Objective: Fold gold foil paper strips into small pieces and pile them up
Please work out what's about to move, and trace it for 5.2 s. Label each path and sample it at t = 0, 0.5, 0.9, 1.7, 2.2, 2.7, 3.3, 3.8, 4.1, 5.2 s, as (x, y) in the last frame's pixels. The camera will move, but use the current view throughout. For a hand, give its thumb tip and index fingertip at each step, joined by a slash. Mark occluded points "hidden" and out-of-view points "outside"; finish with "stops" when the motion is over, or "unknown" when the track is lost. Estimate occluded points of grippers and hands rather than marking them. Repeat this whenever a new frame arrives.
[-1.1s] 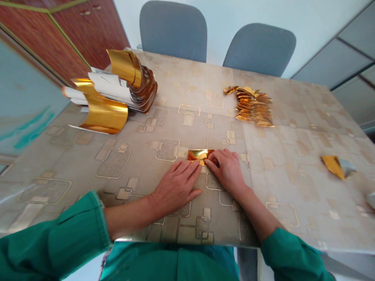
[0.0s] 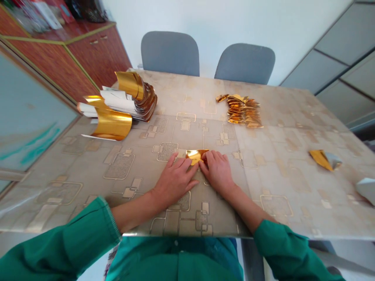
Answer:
gold foil paper with white backing: (197, 157) (198, 157) (198, 157) (198, 157) (198, 157) (201, 160) (201, 163) (201, 166) (200, 169) (202, 170)
left hand: (196, 180)/(198, 165) (191, 181)/(191, 167) (197, 183)/(198, 167) (195, 185)/(195, 167) (187, 178)/(191, 168) (194, 166)/(193, 163) (193, 173)/(190, 172) (188, 170)/(191, 166) (187, 169)/(190, 169) (196, 179)/(197, 177)
right hand: (201, 160)/(204, 160) (210, 160)/(208, 161) (211, 160)/(208, 160) (208, 157)/(208, 160) (211, 157)/(208, 155) (210, 158)/(209, 160) (207, 166)/(205, 167) (208, 168)/(204, 170) (212, 176)/(202, 172) (219, 163)/(210, 160)

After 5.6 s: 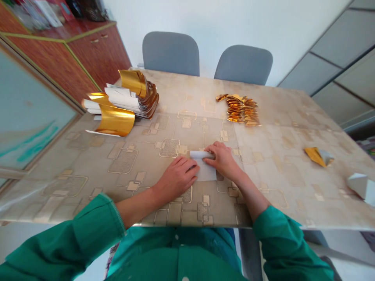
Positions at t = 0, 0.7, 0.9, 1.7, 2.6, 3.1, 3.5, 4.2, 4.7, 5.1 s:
gold foil paper with white backing: (203, 165) (202, 168) (204, 168) (204, 167) (203, 161) (203, 162) (205, 161) (206, 159) stops
left hand: (197, 176)/(199, 171) (197, 175)/(196, 172) (196, 174)/(202, 164) (194, 178)/(199, 169) (198, 170)/(200, 172) (201, 168)/(200, 165) (201, 169)/(204, 171) (202, 166)/(201, 166) (203, 165)/(200, 165) (204, 164)/(198, 163)
right hand: (205, 158)/(205, 155) (207, 165)/(205, 165) (207, 169)/(204, 165) (211, 162)/(210, 158) (210, 163)/(202, 161) (208, 168)/(204, 161) (208, 168)/(205, 165) (210, 170)/(209, 172) stops

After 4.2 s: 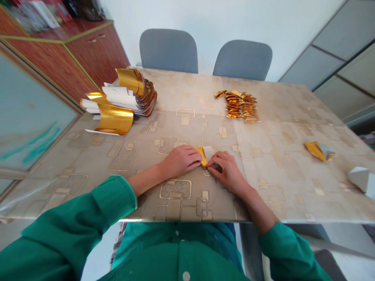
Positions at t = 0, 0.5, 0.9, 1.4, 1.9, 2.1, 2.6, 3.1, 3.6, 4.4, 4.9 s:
left hand: (201, 162)/(200, 162) (202, 161)/(198, 161) (203, 160)/(197, 159) (203, 161)/(197, 159) (200, 160)/(195, 156) (200, 159)/(198, 157) (201, 171)/(203, 168) (198, 171)/(205, 167) (195, 170)/(204, 166) (194, 169)/(201, 164) (194, 168)/(200, 164)
right hand: (209, 167)/(208, 168) (207, 166)/(209, 168) (207, 166)/(210, 169) (207, 166)/(207, 165) (206, 167)/(206, 167) (206, 166)/(206, 167) (207, 168)/(205, 168) (212, 175)/(208, 170) (207, 170)/(205, 170) (208, 173)/(204, 170) (210, 175)/(204, 171)

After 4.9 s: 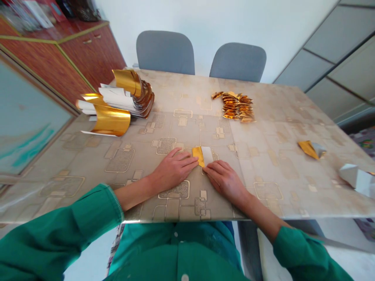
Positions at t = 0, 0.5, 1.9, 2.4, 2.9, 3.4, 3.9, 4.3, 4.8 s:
gold foil paper with white backing: (202, 156) (199, 152) (196, 154) stops
left hand: (191, 168)/(198, 164) (198, 165)/(199, 163) (193, 164)/(195, 163) (189, 170)/(195, 166) (190, 172)/(196, 166) (191, 170)/(195, 167) (190, 168)/(193, 167) (189, 163)/(188, 163) (186, 161)/(189, 160)
right hand: (207, 175)/(202, 171) (203, 166)/(199, 167) (202, 162)/(203, 164) (198, 161)/(202, 162) (198, 160)/(201, 162) (203, 157)/(204, 154) (201, 159)/(202, 157) (200, 162)/(199, 161) (202, 159)/(198, 155)

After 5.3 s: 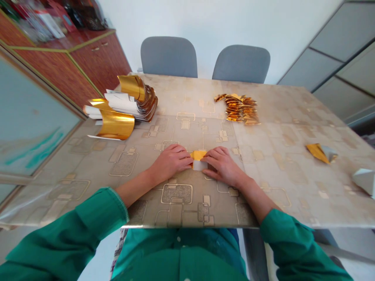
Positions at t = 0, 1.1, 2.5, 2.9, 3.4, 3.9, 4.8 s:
left hand: (192, 165)/(191, 162) (190, 162)/(192, 162) (195, 168)/(192, 165) (191, 171)/(199, 165) (192, 177)/(199, 167) (193, 180)/(200, 167) (190, 180)/(195, 170)
right hand: (202, 171)/(201, 163) (203, 167)/(201, 167) (203, 164)/(202, 165) (204, 164)/(203, 166) (208, 168)/(200, 171) (208, 169)/(202, 172) (205, 170)/(202, 174)

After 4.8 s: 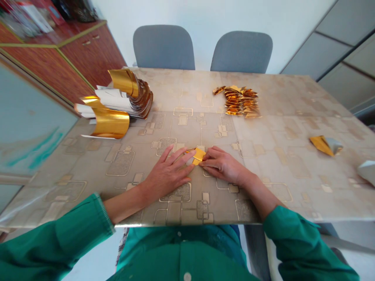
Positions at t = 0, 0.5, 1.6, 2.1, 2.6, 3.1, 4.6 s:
left hand: (189, 178)/(193, 167) (185, 169)/(189, 160) (194, 171)/(199, 165) (197, 166)/(196, 166) (198, 168)/(200, 162) (198, 166)/(198, 164) (192, 174)/(197, 167)
right hand: (204, 167)/(201, 171) (200, 169)/(196, 170) (204, 168)/(199, 166) (208, 169)/(202, 164) (206, 167)/(202, 165) (206, 166)/(200, 164) (202, 161)/(204, 163)

